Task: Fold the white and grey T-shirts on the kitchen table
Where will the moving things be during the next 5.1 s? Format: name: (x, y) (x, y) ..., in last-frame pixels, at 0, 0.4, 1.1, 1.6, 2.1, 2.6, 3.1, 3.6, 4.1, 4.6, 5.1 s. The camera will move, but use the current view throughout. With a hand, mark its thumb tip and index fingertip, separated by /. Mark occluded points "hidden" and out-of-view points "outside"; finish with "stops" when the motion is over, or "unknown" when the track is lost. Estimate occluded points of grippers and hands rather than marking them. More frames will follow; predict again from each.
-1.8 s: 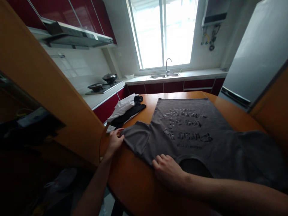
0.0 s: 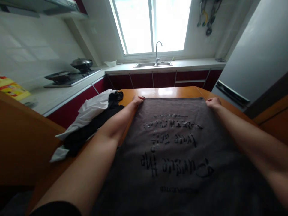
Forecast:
grey printed T-shirt: (173, 144) (173, 144) (168, 136) (166, 133) (166, 135) (167, 138) (166, 141) (166, 141) (166, 141) (166, 140) (167, 138)
left hand: (145, 101)/(145, 100) (141, 101)/(141, 98) (147, 100)/(145, 96) (164, 112)/(161, 106) (161, 148)/(161, 133) (166, 210)/(170, 178) outside outside outside outside outside
right hand: (206, 103)/(205, 103) (201, 99)/(202, 101) (190, 96)/(191, 93) (172, 112)/(175, 106) (171, 146)/(172, 132) (181, 174)/(178, 157) (186, 176)/(180, 160) outside/(184, 212) outside outside (184, 208)/(192, 208)

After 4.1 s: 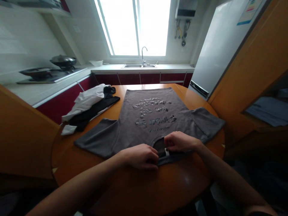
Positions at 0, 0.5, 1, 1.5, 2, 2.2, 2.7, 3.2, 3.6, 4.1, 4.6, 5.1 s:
left hand: (157, 171)/(155, 170) (157, 171)/(160, 169) (163, 178)/(168, 165) (163, 176)/(167, 169) (97, 124)/(97, 120) (87, 134)/(80, 130) (83, 136)/(80, 137) (85, 137)/(80, 140) (82, 128)/(78, 132) (121, 110)/(122, 110) (122, 119)/(122, 120) (123, 120)/(124, 118)
right hand: (171, 149)/(169, 148) (165, 148)/(170, 145) (164, 141)/(169, 141) (163, 137)/(165, 139) (159, 139)/(159, 143) (141, 160)/(131, 149) (120, 188)/(107, 167) (114, 178)/(104, 161) (124, 130)/(121, 135) (131, 120)/(129, 124) (132, 126)/(128, 116) (137, 127)/(134, 117)

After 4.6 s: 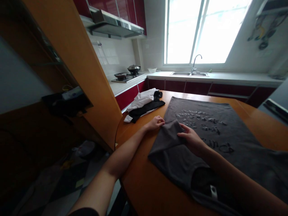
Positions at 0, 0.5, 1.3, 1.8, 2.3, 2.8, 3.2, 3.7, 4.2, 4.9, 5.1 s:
left hand: (165, 123)/(165, 124) (166, 124)/(166, 122) (164, 121)/(162, 124) (162, 124)/(162, 121) (162, 123)/(164, 123) (158, 121)/(163, 121) (163, 124)/(163, 124) (166, 124)/(172, 123) (171, 126)/(176, 122) (175, 134)/(180, 129) (175, 131)/(178, 125)
right hand: (177, 136)/(174, 124) (180, 138)/(178, 125) (179, 139)/(175, 133) (179, 139)/(174, 133) (180, 139)/(175, 133) (181, 141)/(175, 132) (180, 141)/(170, 127) (181, 137)/(180, 132) (181, 135)/(179, 128) (175, 141)/(177, 131) (175, 142)/(177, 132)

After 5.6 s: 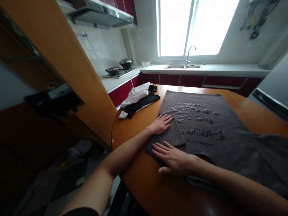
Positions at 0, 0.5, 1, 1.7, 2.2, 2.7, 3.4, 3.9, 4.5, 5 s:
grey printed T-shirt: (196, 122) (196, 122) (198, 123) (202, 122) (198, 123) (200, 125) (197, 124) stops
left hand: (170, 125)/(172, 119) (171, 125)/(173, 119) (170, 125)/(173, 118) (164, 124)/(170, 117) (157, 136)/(161, 132) (151, 150)/(152, 152) (155, 137)/(159, 135) (161, 144)/(167, 136) (160, 128)/(164, 122) (169, 131)/(169, 123)
right hand: (158, 176)/(151, 151) (154, 174)/(148, 147) (148, 200)/(148, 160) (178, 134)/(174, 123) (173, 134)/(171, 125) (180, 147)/(177, 144) (182, 133)/(183, 134) (177, 133)/(175, 126) (184, 133)/(180, 125) (183, 133)/(179, 125)

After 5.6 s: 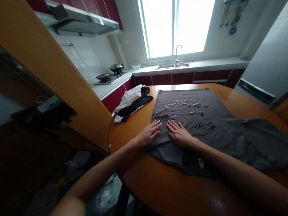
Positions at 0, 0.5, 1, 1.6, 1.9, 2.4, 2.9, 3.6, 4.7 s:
left hand: (161, 133)/(163, 125) (160, 123)/(161, 118) (161, 119)/(162, 112) (166, 118)/(170, 113) (165, 117)/(168, 111) (166, 120)/(168, 114) unknown

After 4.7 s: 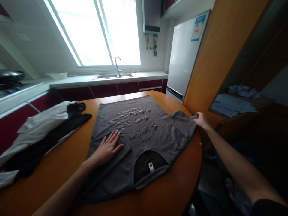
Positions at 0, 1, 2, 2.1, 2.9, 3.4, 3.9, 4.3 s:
left hand: (121, 145)/(120, 133) (120, 144)/(119, 132) (155, 133)/(158, 135) (155, 137)/(157, 138) (154, 116)/(153, 117) (173, 125)/(171, 116) (178, 127)/(173, 118) (179, 132)/(176, 122)
right hand: (194, 119)/(195, 114) (169, 108)/(168, 108) (168, 117)/(166, 115) (167, 118)/(165, 115) (168, 116)/(166, 115) (172, 111)/(169, 111) stops

